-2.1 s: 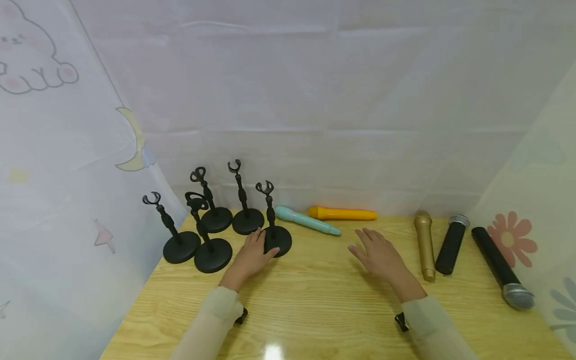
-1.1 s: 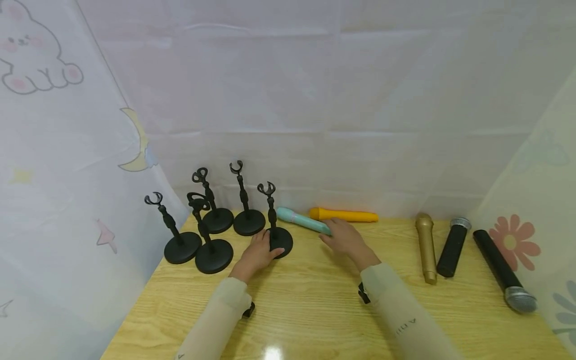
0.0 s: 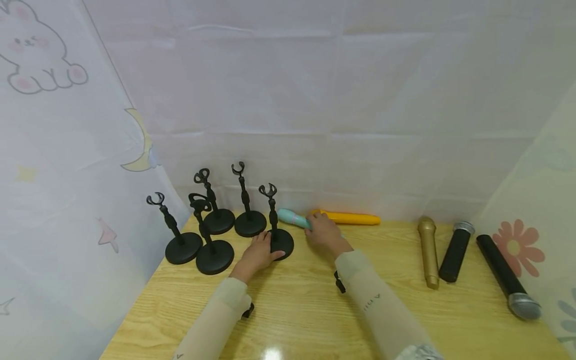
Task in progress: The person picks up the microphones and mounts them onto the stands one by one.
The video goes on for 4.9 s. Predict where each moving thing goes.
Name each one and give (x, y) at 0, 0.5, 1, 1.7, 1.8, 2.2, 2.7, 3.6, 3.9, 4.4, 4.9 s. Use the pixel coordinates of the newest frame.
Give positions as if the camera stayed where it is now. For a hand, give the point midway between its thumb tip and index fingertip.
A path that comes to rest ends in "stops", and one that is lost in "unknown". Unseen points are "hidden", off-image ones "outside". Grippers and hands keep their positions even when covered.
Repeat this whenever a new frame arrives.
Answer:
light blue microphone: (308, 223) (306, 223) (309, 230) (314, 211) (318, 208) (330, 201) (339, 197) (343, 199) (344, 204) (343, 216) (341, 226)
black microphone stand: (275, 223) (276, 225) (277, 230) (281, 235) (282, 236) (287, 240) (295, 247) (310, 265) (314, 268) (320, 276) (325, 281)
left hand: (282, 243) (284, 245) (286, 250) (289, 258) (290, 259) (295, 265) (301, 272) (316, 290) (320, 295) (325, 302) (330, 310)
right hand: (312, 224) (309, 225) (312, 233) (316, 213) (318, 209) (328, 200) (334, 200) (336, 205) (335, 212) (334, 226) (332, 230)

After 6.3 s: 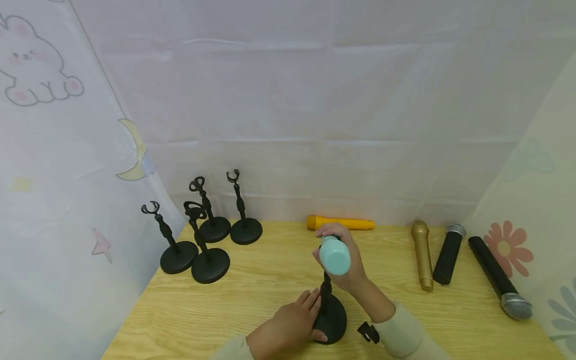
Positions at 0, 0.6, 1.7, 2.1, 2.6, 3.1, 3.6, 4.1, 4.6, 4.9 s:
light blue microphone: (333, 252) (331, 253) (333, 257) (333, 259) (334, 264) (333, 274) (332, 272) (331, 267) (331, 264) (328, 260)
black microphone stand: (326, 293) (326, 294) (326, 294) (326, 295) (326, 296) (329, 309) (328, 306) (326, 298) (325, 294) (322, 289)
right hand: (324, 243) (320, 249) (321, 250) (321, 251) (320, 257) (320, 260) (319, 258) (319, 257) (315, 254) (314, 250)

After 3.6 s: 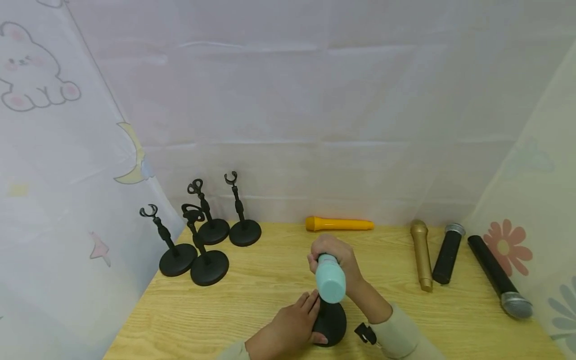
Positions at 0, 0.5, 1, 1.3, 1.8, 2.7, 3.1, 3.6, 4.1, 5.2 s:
light blue microphone: (329, 273) (329, 268) (328, 266) (326, 261) (320, 250) (309, 235) (307, 229) (308, 224) (309, 220) (311, 204)
orange microphone: (340, 224) (340, 224) (340, 224) (340, 224) (340, 224) (340, 224) (340, 224) (336, 226) (337, 230) (352, 224)
black microphone stand: (327, 307) (325, 299) (323, 295) (320, 291) (315, 283) (306, 268) (305, 263) (306, 256) (306, 251) (308, 238)
left hand: (331, 322) (331, 323) (329, 319) (327, 314) (322, 307) (314, 290) (313, 285) (312, 278) (314, 274) (315, 259)
right hand: (316, 260) (317, 258) (312, 255) (312, 251) (331, 244) (343, 235) (343, 234) (345, 232) (345, 231) (359, 229)

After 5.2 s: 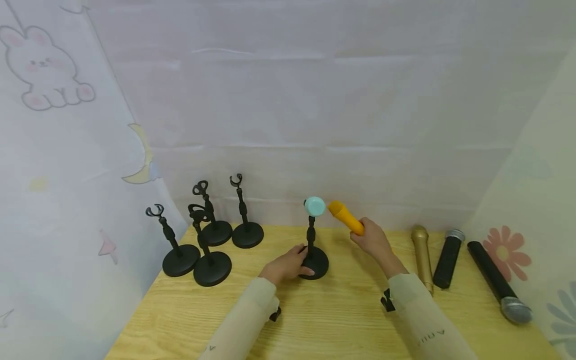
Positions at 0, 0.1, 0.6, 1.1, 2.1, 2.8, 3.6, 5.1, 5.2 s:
orange microphone: (356, 225) (357, 225) (360, 228) (364, 230) (376, 232) (374, 233) (371, 232) (366, 229) (366, 229)
black microphone stand: (243, 211) (243, 211) (243, 211) (243, 211) (243, 211) (243, 211) (254, 222) (269, 249) (271, 251)
left hand: (318, 261) (317, 260) (317, 254) (297, 243) (253, 231) (252, 233) (262, 244) (277, 274) (279, 276)

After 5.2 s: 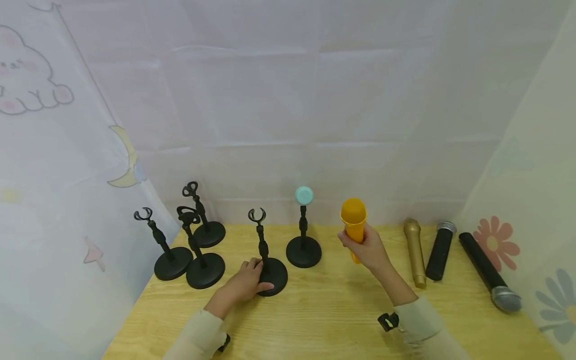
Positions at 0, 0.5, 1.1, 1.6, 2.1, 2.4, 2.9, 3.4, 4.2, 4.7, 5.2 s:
orange microphone: (356, 228) (354, 228) (352, 222) (353, 223) (352, 227) (346, 230) (337, 237) (332, 242) (331, 243) (332, 249) (330, 257)
black microphone stand: (264, 251) (275, 260) (286, 269) (299, 276) (309, 282) (313, 285) (324, 290) stops
left hand: (273, 275) (284, 286) (294, 293) (307, 302) (317, 307) (321, 310) (330, 317) stops
right hand: (348, 236) (347, 236) (343, 231) (337, 233) (334, 236) (328, 237) (324, 238) (317, 243) (320, 245) (319, 248) (317, 250)

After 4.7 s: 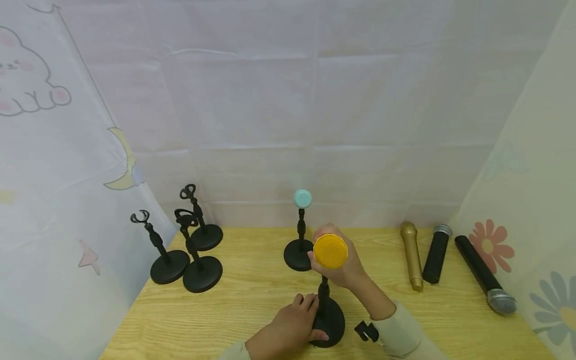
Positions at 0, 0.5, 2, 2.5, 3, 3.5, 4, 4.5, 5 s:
right hand: (318, 250) (316, 252) (316, 254) (317, 253) (330, 256) (342, 284) (334, 313) (331, 321) (334, 318)

